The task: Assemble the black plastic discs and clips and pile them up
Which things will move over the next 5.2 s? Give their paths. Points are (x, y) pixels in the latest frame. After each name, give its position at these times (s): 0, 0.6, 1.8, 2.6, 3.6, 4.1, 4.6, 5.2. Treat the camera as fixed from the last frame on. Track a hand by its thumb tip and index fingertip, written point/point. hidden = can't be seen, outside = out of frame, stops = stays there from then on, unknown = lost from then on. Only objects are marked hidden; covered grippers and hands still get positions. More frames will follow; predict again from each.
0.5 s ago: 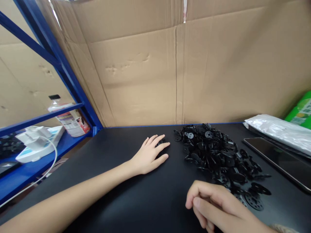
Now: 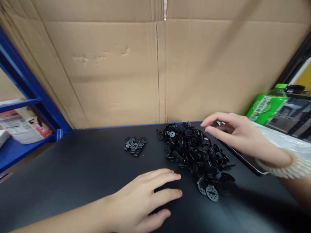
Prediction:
black plastic disc clip: hidden (205, 146) (172, 195) (171, 198) (139, 146) hidden hidden hidden
black plastic disc clip: hidden hidden hidden hidden hidden (206, 143) (211, 138) (169, 186)
left hand: (165, 211)/(183, 196) (163, 203)/(180, 193) (175, 200)/(175, 202) (172, 191)/(171, 200) (136, 148)/(139, 145) (159, 184)/(166, 186) (160, 183)/(166, 186) (166, 184)/(172, 176)
right hand: (206, 128)/(204, 129) (204, 139)/(205, 143) (167, 189)/(180, 195) (170, 184)/(180, 206) (175, 212)/outside (214, 141)/(207, 143) (213, 136)/(211, 136) (173, 184)/(174, 187)

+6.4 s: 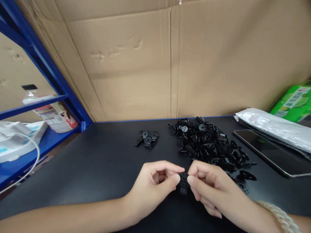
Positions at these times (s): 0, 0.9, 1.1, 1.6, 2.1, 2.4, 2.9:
black plastic disc clip: hidden hidden hidden hidden (218, 121) (196, 179) (188, 189)
left hand: (182, 179)/(185, 175) (167, 163)/(176, 160) (177, 180)/(190, 180) (175, 177)/(188, 180) (176, 178)/(188, 180) (192, 217)/(194, 171) (188, 195)/(186, 182)
right hand: (183, 176)/(193, 187) (192, 220)/outside (213, 158)/(209, 160) (219, 128)/(211, 122) (222, 119)/(218, 115) (199, 170)/(197, 170) (187, 176)/(189, 182)

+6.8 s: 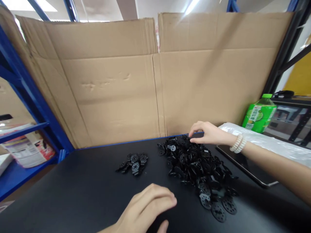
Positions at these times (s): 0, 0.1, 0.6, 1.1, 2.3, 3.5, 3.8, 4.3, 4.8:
black plastic disc clip: (188, 140) (189, 137) (175, 205) (178, 211) (173, 209) (130, 160) hidden hidden hidden
left hand: (160, 217)/(175, 205) (163, 211)/(180, 199) (173, 218)/(170, 192) (190, 228)/outside (174, 202)/(170, 217) (132, 162)/(134, 157) (159, 201)/(169, 197) (159, 203)/(169, 202) (159, 204)/(171, 203)
right hand: (191, 139)/(192, 138) (190, 133)/(192, 136) (174, 188)/(182, 201) (170, 191)/(174, 209) (174, 195)/(184, 214) (174, 229)/outside (193, 155)/(193, 163) (200, 165)/(197, 167) (196, 141)/(199, 143)

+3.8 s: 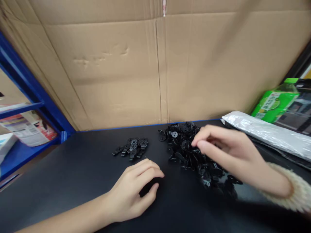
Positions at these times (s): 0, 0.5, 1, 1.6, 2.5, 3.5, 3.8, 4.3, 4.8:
black plastic disc clip: hidden hidden hidden hidden hidden (185, 140) (181, 151) (179, 201) (172, 187)
left hand: (156, 185)/(167, 182) (157, 186)/(167, 186) (157, 187)/(168, 187) (158, 187)/(169, 187) (158, 188)/(168, 189) (179, 140)/(179, 144) (173, 146)/(177, 146) (175, 191)/(188, 193) (178, 198)/(173, 189)
right hand: (197, 142)/(196, 150) (202, 153)/(199, 154) (201, 127)/(203, 130) (201, 126)/(209, 129) (200, 136)/(199, 138) (195, 143)/(193, 147) (197, 134)/(192, 130) (178, 205)/(172, 204) (171, 198)/(164, 172)

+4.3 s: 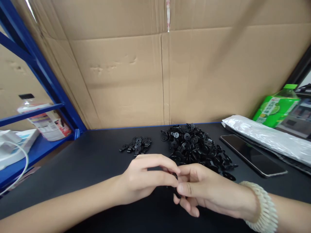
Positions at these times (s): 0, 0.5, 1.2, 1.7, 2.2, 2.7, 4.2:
black plastic disc clip: (175, 184) (170, 176) (171, 186) (172, 186) (173, 186) (158, 161) hidden
left hand: (173, 177)/(183, 179) (175, 185)/(171, 179) (171, 178)/(178, 180) (171, 178)/(177, 182) (172, 176)/(173, 182) (156, 155)/(157, 159) (177, 186)/(172, 171)
right hand: (174, 185)/(170, 188) (170, 184)/(165, 164) (170, 179)/(176, 198) (170, 180)/(180, 210) (172, 178)/(180, 206) (169, 179)/(168, 195) (182, 152)/(188, 151)

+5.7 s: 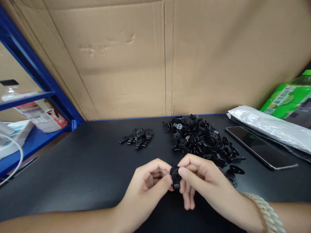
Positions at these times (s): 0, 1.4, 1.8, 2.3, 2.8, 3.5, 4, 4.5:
black plastic disc clip: hidden hidden (189, 157) (190, 160) (172, 170) (177, 175) (177, 177) (168, 166)
left hand: (176, 176)/(177, 182) (161, 154)/(159, 161) (174, 177)/(177, 175) (179, 175)/(189, 167) (168, 162)/(172, 164) (174, 165)/(174, 168) (176, 167)/(172, 186) (165, 156)/(162, 172)
right hand: (177, 168)/(179, 178) (178, 209)/(179, 213) outside outside (176, 184)/(171, 183) (173, 170)/(178, 180) (177, 166)/(180, 185) (176, 165)/(176, 181)

